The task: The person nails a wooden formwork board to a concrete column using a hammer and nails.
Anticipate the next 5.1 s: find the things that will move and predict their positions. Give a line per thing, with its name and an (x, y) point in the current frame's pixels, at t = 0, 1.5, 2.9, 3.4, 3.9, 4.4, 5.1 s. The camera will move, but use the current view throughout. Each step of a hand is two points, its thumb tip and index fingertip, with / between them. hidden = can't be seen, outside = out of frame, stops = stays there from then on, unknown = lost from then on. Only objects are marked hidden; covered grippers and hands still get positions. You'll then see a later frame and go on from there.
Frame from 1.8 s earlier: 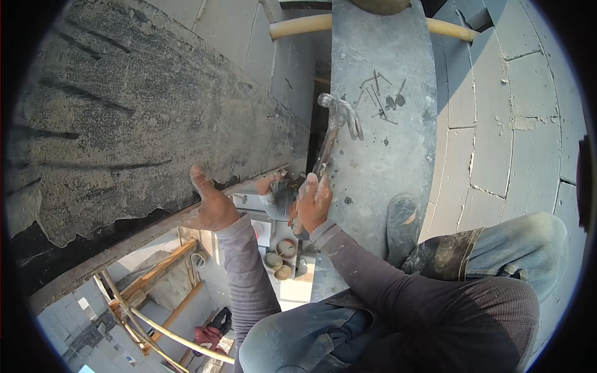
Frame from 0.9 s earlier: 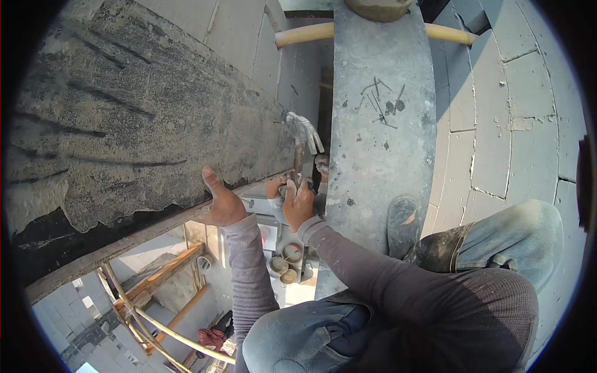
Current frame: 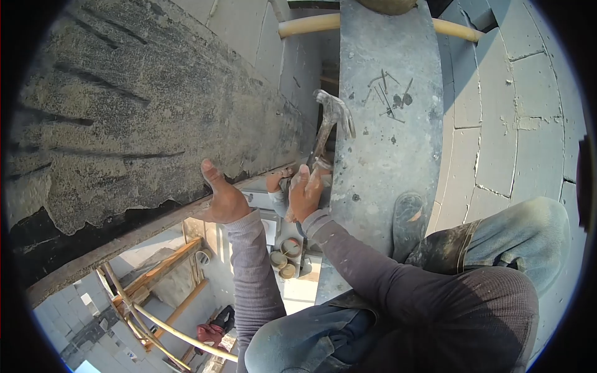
claw hammer: (324, 138) (322, 143) (297, 145) (372, 31) (416, 45) stops
bunch of steel nails: (387, 95) (387, 95) (387, 95) (387, 95) (387, 95) (383, 80) (403, 77)
left hand: (207, 158)/(185, 194) (207, 163)/(188, 188) (206, 159)/(187, 186) (155, 256)/(106, 252) unknown
right hand: (296, 168)/(296, 175) (290, 166)/(295, 165) (290, 155)/(282, 173) (399, 50)/(403, 43) (391, 89)/(414, 97) (386, 85)/(394, 78) (407, 61)/(405, 61)

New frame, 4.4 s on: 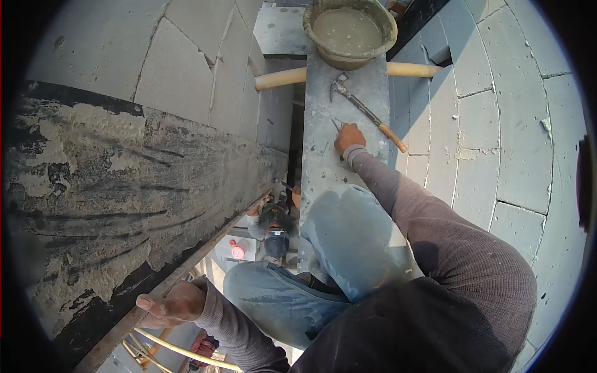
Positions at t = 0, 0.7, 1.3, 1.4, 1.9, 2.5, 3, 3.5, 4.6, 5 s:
bunch of steel nails: (340, 129) (354, 130) (345, 112) (356, 124) (362, 148) (351, 157) (363, 152) (362, 145) (320, 209) (288, 242)
left hand: (148, 287)/(128, 298) (229, 352)/outside (325, 149)/(319, 145) (324, 150)/(318, 146) (336, 143)/(334, 137) (329, 157)/(329, 150) (343, 164)/(336, 156) (341, 169)/(337, 167) (317, 209)/(325, 203) (269, 256)/(285, 245)
right hand: (340, 138)/(347, 132) (355, 123)/(353, 123) (345, 116)/(345, 112) (352, 121)/(350, 123) (356, 150)/(355, 149) (349, 157)/(347, 158) (358, 152)/(365, 156) (359, 147)/(361, 151) (367, 149)/(373, 140) (374, 115)/(379, 107)

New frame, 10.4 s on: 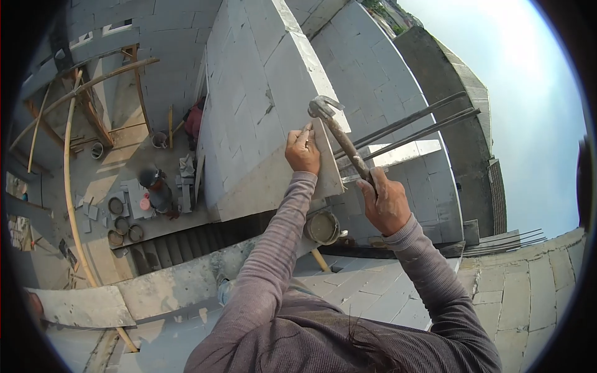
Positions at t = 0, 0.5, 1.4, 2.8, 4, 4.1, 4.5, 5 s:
claw hammer: (346, 144) (355, 233) (334, 204) (319, 160) (317, 166) (321, 163) (310, 167) (266, 248)
left hand: (312, 130)/(309, 125) (296, 120)/(349, 84) (308, 120)/(339, 108) (304, 120)/(321, 110) (303, 128)/(314, 111) (303, 128)/(315, 110) (312, 123)/(324, 103) (285, 120)/(293, 100)
right hand: (362, 183)/(372, 181) (364, 265)/(367, 265) (332, 237)/(339, 230) (310, 195)/(316, 193) (310, 192)/(317, 187) (322, 194)/(328, 188) (315, 195)/(320, 188) (270, 264)/(278, 263)

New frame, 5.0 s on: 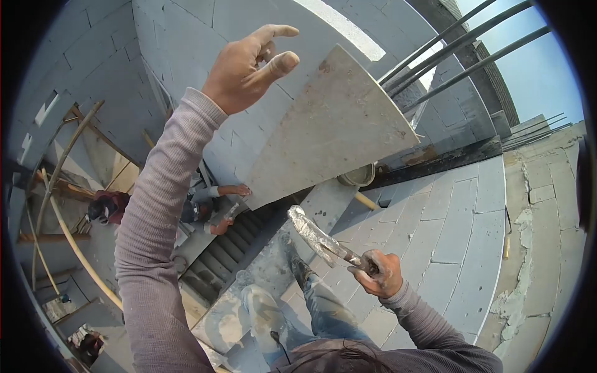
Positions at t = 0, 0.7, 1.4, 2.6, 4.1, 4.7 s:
claw hammer: (340, 252) (282, 208) (327, 201) (314, 182) (309, 176) (308, 167)
steel nail: hidden (281, 244) (286, 176) (280, 135) (283, 142) (283, 142)
left hand: (301, 67)/(287, 35) (284, 249)/(285, 224) (286, 176)/(282, 171) (285, 130)/(280, 125) (292, 153)/(283, 142) (312, 188)/(289, 171)
right hand: (355, 269)/(364, 263) (283, 245)/(285, 238) (311, 219)/(315, 212) (325, 209)/(334, 206) (325, 196)/(333, 193) (323, 187)/(332, 182)

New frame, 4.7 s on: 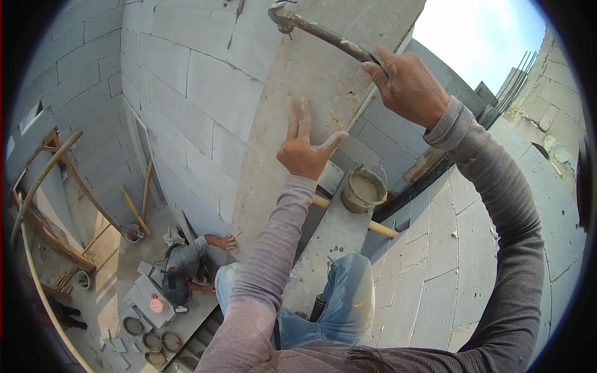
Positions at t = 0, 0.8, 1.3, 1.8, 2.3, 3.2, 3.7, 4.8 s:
claw hammer: (334, 39) (341, 26) (319, 44) (323, 53) (359, 100) (306, 186) (313, 185) (344, 173)
steel nail: hidden hidden hidden hidden hidden (306, 214) (302, 224) (245, 139)
left hand: (340, 127)/(299, 99) (329, 147)/(320, 107) unknown
right hand: (366, 69)/(375, 63) (367, 67)/(379, 66) (358, 76)/(372, 72) (355, 79)/(371, 81) (356, 150)/(368, 149) (306, 223)/(305, 217) (308, 220)/(312, 219) (329, 217)/(332, 204)

